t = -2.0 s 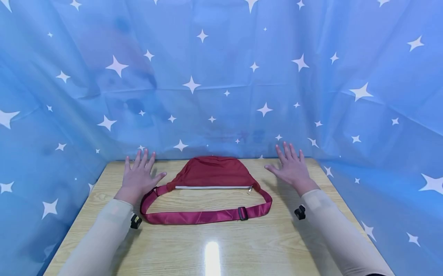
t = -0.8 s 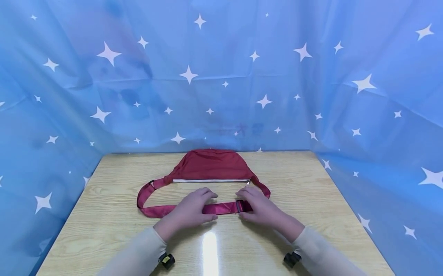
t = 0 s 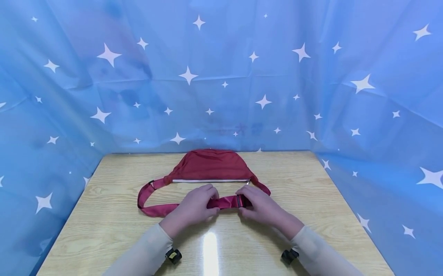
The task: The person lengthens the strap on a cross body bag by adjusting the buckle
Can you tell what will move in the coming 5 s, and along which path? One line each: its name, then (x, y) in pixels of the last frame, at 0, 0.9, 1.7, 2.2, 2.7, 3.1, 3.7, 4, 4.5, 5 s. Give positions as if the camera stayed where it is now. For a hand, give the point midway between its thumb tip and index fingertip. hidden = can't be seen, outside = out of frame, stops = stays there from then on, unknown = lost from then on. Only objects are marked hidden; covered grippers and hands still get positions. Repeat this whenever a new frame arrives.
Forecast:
left hand: (224, 206) (230, 206) (222, 202) (231, 202) (224, 202) (228, 200) (232, 201) (231, 200) (235, 199) (235, 200)
right hand: (243, 202) (241, 204) (237, 201) (234, 203) (235, 202) (236, 200) (233, 204) (232, 201) stops

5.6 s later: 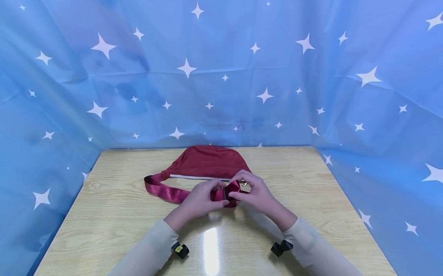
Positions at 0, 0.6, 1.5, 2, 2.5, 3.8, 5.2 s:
left hand: (233, 195) (231, 197) (230, 197) (229, 197) (230, 193) (221, 190) (222, 188)
right hand: (235, 189) (228, 195) (227, 195) (227, 188) (243, 189) (255, 192) (244, 193)

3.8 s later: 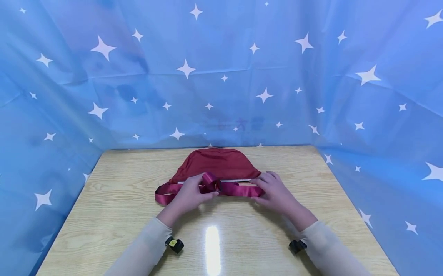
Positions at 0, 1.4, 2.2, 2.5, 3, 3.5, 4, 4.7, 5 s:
right hand: (255, 192) (244, 193) (233, 192) (241, 192) (253, 191) (232, 193) (229, 192) (231, 196) (232, 195)

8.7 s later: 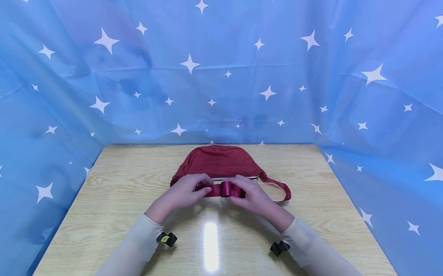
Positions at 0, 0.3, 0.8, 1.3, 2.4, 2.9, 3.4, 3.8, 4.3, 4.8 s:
left hand: (217, 188) (218, 189) (226, 187) (228, 192) (222, 192) (222, 193) (219, 193) stops
right hand: (231, 191) (231, 191) (230, 194) (231, 192) (229, 185) (225, 192) (228, 185) (235, 183) (257, 191) (251, 199)

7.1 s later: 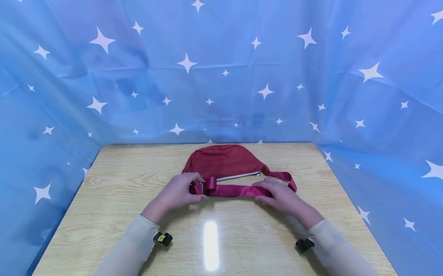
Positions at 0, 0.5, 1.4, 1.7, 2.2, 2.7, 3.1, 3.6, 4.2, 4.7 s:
right hand: (259, 193) (235, 194) (242, 191) (249, 191) (230, 195) (228, 193) (233, 190) (245, 191) (221, 190) (219, 192)

